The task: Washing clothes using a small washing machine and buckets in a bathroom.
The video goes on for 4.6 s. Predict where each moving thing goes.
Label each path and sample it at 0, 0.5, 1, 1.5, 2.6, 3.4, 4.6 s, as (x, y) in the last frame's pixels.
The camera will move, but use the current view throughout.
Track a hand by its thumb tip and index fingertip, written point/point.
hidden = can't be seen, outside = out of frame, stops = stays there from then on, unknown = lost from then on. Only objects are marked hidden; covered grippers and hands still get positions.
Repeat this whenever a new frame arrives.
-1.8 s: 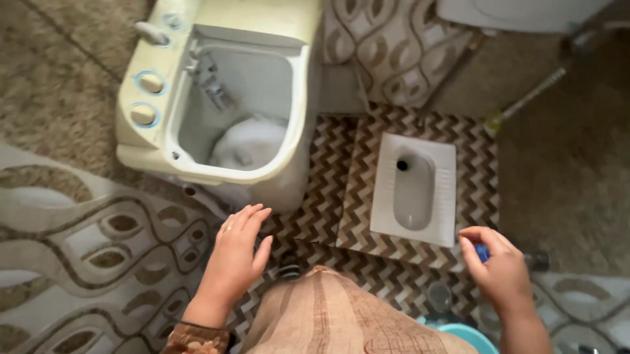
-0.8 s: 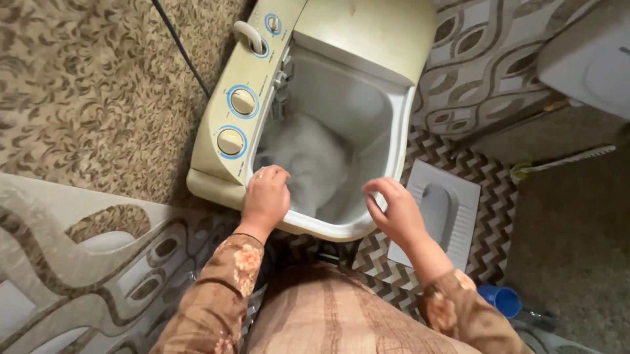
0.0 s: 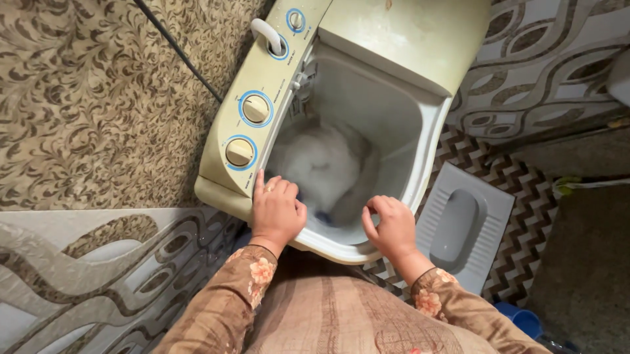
right hand: (365, 209)/(370, 210) (363, 210)/(369, 212) (362, 209)/(368, 211) (362, 209)/(367, 211) (362, 208)/(369, 211) (363, 208)/(369, 211) (325, 182)/(329, 184)

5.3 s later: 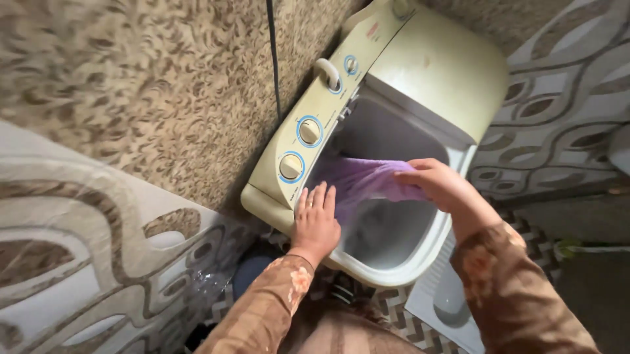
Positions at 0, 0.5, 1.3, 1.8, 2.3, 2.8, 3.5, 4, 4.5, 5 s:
purple garment: (369, 182) (451, 155) (418, 161) (401, 176) (411, 173) (376, 188) (430, 160) (391, 117) (400, 131) (400, 152)
left hand: (336, 219)/(333, 190) (399, 227)/(403, 188) (392, 182)/(388, 173) (406, 141)/(403, 148) (439, 182)/(430, 176) (386, 237)/(389, 234) (453, 179)/(433, 97) (433, 113)/(380, 99) (422, 130)/(418, 89) (409, 172)/(414, 129)
right hand: (397, 177)/(398, 182) (590, 93)/(548, 102) (475, 150)/(480, 145) (373, 198)/(405, 153) (394, 187)/(368, 171) (373, 209)/(351, 198) (441, 190)/(396, 150) (390, 156)/(404, 132) (380, 170)/(369, 147) (398, 192)/(375, 178)

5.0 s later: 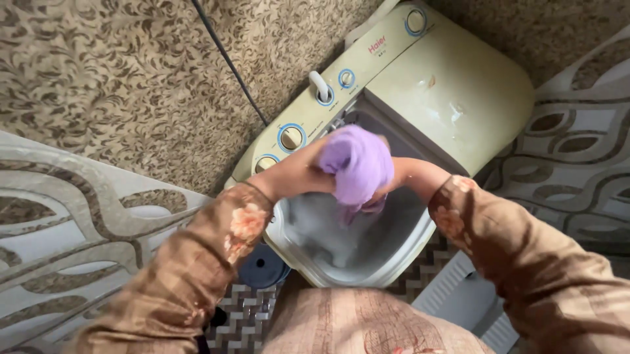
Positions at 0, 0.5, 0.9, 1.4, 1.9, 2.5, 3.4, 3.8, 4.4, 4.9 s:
purple garment: (356, 167) (323, 100) (312, 131) (343, 107) (352, 121) (314, 158) (309, 179) (306, 176) (300, 148) (328, 163)
left hand: (343, 189)/(358, 148) (374, 148)/(371, 128) (350, 143)/(350, 130) (358, 179)/(358, 153) (370, 213)/(380, 143) (365, 130)/(369, 125) (359, 204)/(361, 174) (374, 210)/(370, 124) (383, 158)/(375, 138) (381, 189)/(402, 137)
right hand: (359, 205)/(340, 188) (359, 196)/(372, 147) (358, 150)/(374, 126) (353, 193)/(334, 169) (371, 195)/(344, 172) (352, 175)/(380, 154) (357, 194)/(339, 181) (362, 175)/(342, 165) (363, 184)/(354, 177) (383, 162)/(358, 138)

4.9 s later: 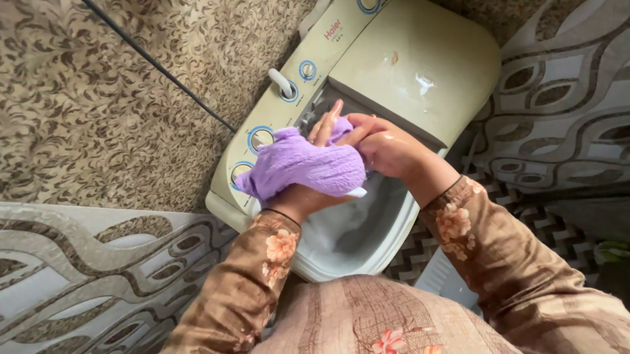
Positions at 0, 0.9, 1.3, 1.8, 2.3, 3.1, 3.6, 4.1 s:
purple garment: (303, 165) (328, 181) (324, 195) (322, 182) (402, 268) outside outside outside
left hand: (361, 182)/(371, 126) (380, 164)/(360, 155) (379, 200)/(370, 172) (373, 201)/(370, 182) outside/(439, 335) outside outside outside
right hand: (360, 154)/(331, 133) (379, 125)/(358, 127) (335, 158)/(334, 165) (350, 152)/(342, 161) (466, 343)/(451, 302) outside outside outside

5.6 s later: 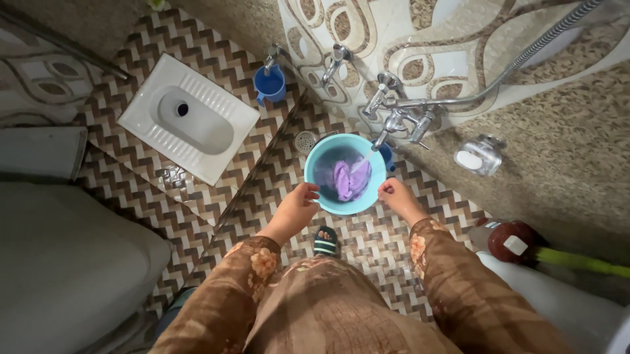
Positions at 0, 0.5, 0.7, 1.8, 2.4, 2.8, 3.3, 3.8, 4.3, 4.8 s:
left hand: (318, 206)/(318, 189) (307, 212)/(309, 196) (291, 218)/(293, 200) outside outside outside outside outside outside (193, 351)/(194, 347)
right hand: (379, 193)/(380, 190) (379, 199)/(381, 197) (378, 194)/(380, 192) (101, 271)/(104, 267) outside outside outside outside (102, 304)/(107, 298) (303, 351)/(313, 347)

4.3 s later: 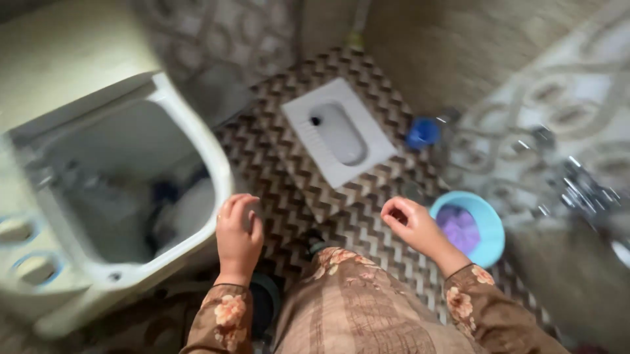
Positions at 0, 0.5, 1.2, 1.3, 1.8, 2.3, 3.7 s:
left hand: (251, 213)/(252, 198) (333, 316)/(329, 314) (439, 272)/(438, 271) (452, 252)/(458, 247) (439, 235)/(443, 234) (443, 232)/(446, 227) (474, 212)/(471, 214)
right hand: (385, 218)/(386, 216) outside (485, 300)/(473, 295) (476, 267)/(472, 265) (438, 247)/(442, 232) (467, 245)/(468, 238) (469, 223)/(465, 222)

